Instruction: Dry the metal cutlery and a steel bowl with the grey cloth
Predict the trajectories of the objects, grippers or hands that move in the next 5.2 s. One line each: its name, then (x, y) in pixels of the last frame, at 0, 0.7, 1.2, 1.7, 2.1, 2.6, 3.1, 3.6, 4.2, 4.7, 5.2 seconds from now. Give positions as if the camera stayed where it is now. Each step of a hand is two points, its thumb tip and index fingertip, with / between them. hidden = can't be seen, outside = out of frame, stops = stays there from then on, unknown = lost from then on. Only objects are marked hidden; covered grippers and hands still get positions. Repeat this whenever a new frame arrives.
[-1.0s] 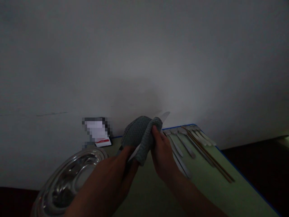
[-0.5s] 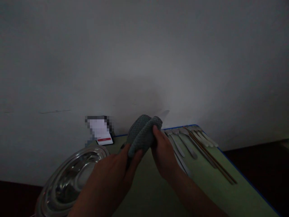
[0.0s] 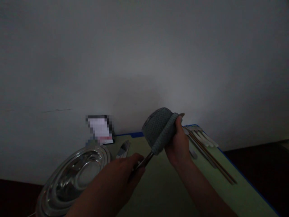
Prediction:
grey cloth: (161, 128) (153, 136) (159, 128) (137, 137) (150, 131) (136, 160) (135, 166) (168, 161) (162, 174) (176, 165) (166, 178)
steel table knife: (151, 155) (157, 149) (147, 153) (144, 154) (142, 154) (130, 143) (130, 144) (127, 138) (138, 157) (140, 149) (142, 161)
left hand: (143, 168)/(146, 169) (142, 181)/(146, 176) (123, 178)/(127, 176) unknown
right hand: (181, 116)/(165, 114) (173, 121)/(158, 120) (175, 117)/(164, 116) (147, 130)/(143, 130) (161, 124)/(154, 127) (137, 148)/(137, 153) (135, 155)/(138, 161) (160, 145)/(162, 151) (149, 159)/(153, 165) (166, 152)/(168, 158) (151, 163)/(157, 168)

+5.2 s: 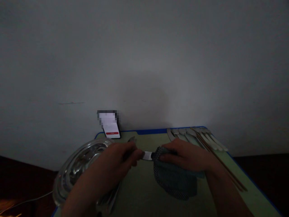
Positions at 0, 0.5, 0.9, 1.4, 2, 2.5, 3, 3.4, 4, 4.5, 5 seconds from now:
grey cloth: (174, 175) (189, 169) (193, 167) (195, 165) (193, 165) (191, 163) (183, 163) (159, 163) (168, 159) (157, 150) (164, 125)
steel table knife: (150, 156) (156, 148) (156, 143) (155, 143) (157, 144) (156, 143) (158, 147) (145, 144) (150, 141) (153, 126) (165, 136)
left hand: (141, 150)/(139, 160) (134, 142)/(132, 148) (129, 137)/(126, 143) (132, 137)/(127, 144) (131, 140)/(128, 146) (132, 139)/(129, 145) (138, 141)/(135, 147) (136, 137)/(134, 145) (134, 131)/(129, 144) (137, 132)/(138, 142) (154, 155)/(157, 158)
right hand: (159, 158)/(164, 164) (175, 152)/(176, 158) (181, 148)/(180, 153) (179, 146)/(180, 153) (180, 147)/(179, 152) (179, 146)/(178, 150) (172, 149)/(173, 154) (155, 150)/(158, 155) (161, 148)/(163, 153) (156, 134)/(156, 139) (178, 116)/(169, 115)

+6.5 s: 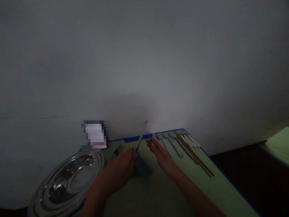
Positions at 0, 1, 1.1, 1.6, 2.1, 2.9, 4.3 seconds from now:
steel table knife: hidden (167, 154) (167, 152) (168, 152) (167, 152) (165, 154) (169, 160)
right hand: (150, 144)/(148, 139) (172, 158)/(168, 154) (171, 159)/(167, 155) (170, 161)/(167, 158) (170, 161)/(167, 157) (170, 162)/(166, 156) (173, 160)/(168, 155)

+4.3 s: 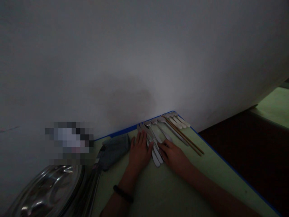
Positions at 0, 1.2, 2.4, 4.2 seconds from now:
grey cloth: (114, 151) (100, 184) (103, 146) hidden
steel table knife: (153, 154) (147, 156) stops
steel table knife: hidden (101, 176) (94, 150) (120, 147)
left hand: (152, 143)/(146, 133) (108, 202)/(115, 180) (88, 162)/(97, 164) (118, 153)/(123, 158)
right hand: (160, 150)/(156, 145) (127, 173)/(127, 163) (130, 126)/(136, 119) unknown

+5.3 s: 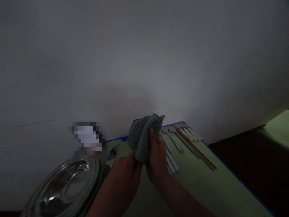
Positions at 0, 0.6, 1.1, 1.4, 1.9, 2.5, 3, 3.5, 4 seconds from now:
grey cloth: (144, 135) (165, 126) (163, 129) (163, 129) (154, 132) (150, 134) (166, 125) (156, 127) (156, 127)
steel table knife: (147, 142) (153, 150) (156, 158) (155, 154) (152, 155) (150, 158) (144, 154) (137, 149) (139, 153)
left hand: (142, 157)/(146, 162) (138, 177)/(146, 162) unknown
right hand: (151, 128)/(142, 131) (173, 119)/(164, 115) (169, 122)/(163, 117) (170, 122)/(163, 117) (164, 124)/(152, 122) (160, 124)/(151, 123) (177, 117)/(167, 116) (166, 119)/(156, 118) (166, 119)/(156, 119)

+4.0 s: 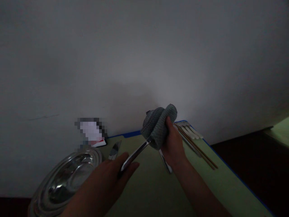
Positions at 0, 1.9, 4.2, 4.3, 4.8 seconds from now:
grey cloth: (158, 125) (169, 134) (142, 140) (146, 137) (150, 134)
steel table knife: (141, 149) (144, 151) hidden (142, 146) (146, 146)
left hand: (138, 163)/(133, 169) (132, 166)/(133, 173) unknown
right hand: (168, 117)/(159, 116) (174, 114)/(170, 128) (156, 126)/(142, 128) (159, 124)/(147, 125) (163, 121)/(150, 118)

